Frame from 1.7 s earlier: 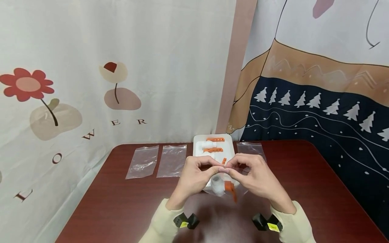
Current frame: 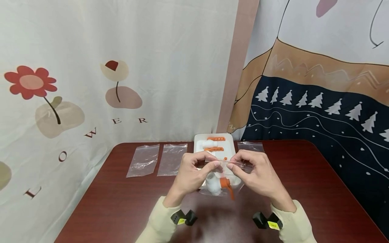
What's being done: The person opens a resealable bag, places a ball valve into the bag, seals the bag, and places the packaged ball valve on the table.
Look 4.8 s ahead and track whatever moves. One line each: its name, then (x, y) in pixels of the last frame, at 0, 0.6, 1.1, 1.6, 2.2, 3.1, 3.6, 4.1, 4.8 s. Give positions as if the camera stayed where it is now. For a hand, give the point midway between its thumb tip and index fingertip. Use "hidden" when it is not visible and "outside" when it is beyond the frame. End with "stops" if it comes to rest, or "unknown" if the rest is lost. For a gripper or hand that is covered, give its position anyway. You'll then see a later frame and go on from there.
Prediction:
clear resealable bag with ball valve inside: (222, 180) (220, 179) (217, 176) (216, 174) (217, 178) (221, 185) (218, 181) (215, 176) (215, 174)
left hand: (215, 164) (212, 162) (208, 160) (203, 157) (211, 163) (220, 167) (212, 162) (206, 159) (204, 155)
right hand: (224, 167) (226, 166) (228, 165) (232, 164) (228, 167) (221, 171) (226, 169) (231, 167) (233, 164)

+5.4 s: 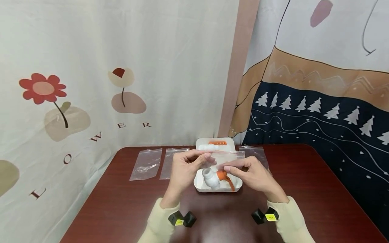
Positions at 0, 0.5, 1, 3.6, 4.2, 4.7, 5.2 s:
clear resealable bag with ball valve inside: (221, 173) (231, 172) (253, 163) hidden (312, 185) stops
left hand: (207, 155) (207, 158) (205, 174) (200, 189) stops
right hand: (217, 169) (225, 165) (250, 155) unknown

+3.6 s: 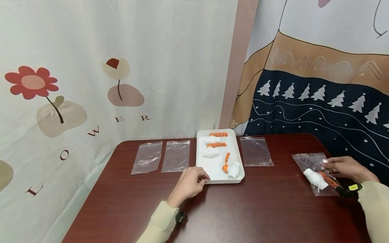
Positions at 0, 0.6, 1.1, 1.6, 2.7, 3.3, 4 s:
clear resealable bag: (257, 151) (257, 151) (257, 151) (257, 151) (256, 159) (258, 168) (260, 168)

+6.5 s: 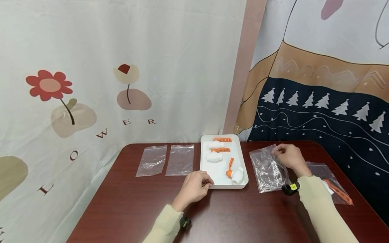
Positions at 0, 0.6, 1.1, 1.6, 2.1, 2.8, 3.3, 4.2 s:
clear resealable bag: (269, 169) (266, 164) (264, 160) (247, 169) (232, 182) (228, 187) (219, 183) (218, 186)
left hand: (206, 186) (206, 186) (209, 179) (212, 159) (217, 167) (213, 177) (212, 175) (216, 180)
right hand: (269, 152) (266, 147) (263, 145) (245, 153) (225, 166) (221, 171) (222, 166) (211, 184)

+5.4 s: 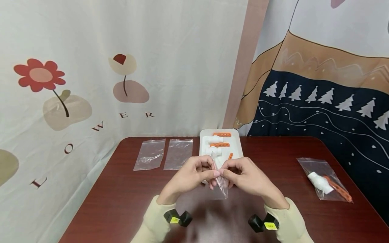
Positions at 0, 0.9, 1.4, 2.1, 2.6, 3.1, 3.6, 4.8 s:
clear resealable bag: (219, 180) (219, 173) (216, 170) (217, 173) (219, 177) (234, 167) (246, 161) (253, 160)
white ball valve with orange handle: (231, 158) (231, 158) (231, 158) (231, 158) (231, 158) (231, 158) (231, 158) (236, 172)
left hand: (212, 176) (208, 172) (195, 171) (197, 172) (200, 170) (205, 162) (215, 162) (233, 169)
right hand: (215, 177) (219, 174) (226, 167) (221, 165) (225, 165) (238, 152) (252, 146) (259, 145)

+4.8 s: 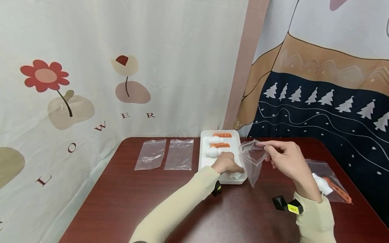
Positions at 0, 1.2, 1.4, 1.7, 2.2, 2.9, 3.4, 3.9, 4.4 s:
clear resealable bag: (252, 161) (251, 162) (249, 164) (244, 170) (235, 178) (227, 184) (226, 187) (226, 190) (225, 191)
white ball valve with orange handle: (234, 171) (223, 154) (221, 152) (218, 147) (212, 145) (211, 146) (217, 155) (221, 165) (221, 168)
left hand: (233, 169) (219, 148) (217, 146) (213, 141) (205, 138) (203, 141) (209, 152) (216, 162) (217, 164)
right hand: (258, 146) (255, 149) (253, 150) (247, 156) (236, 163) (228, 168) (225, 169) stops

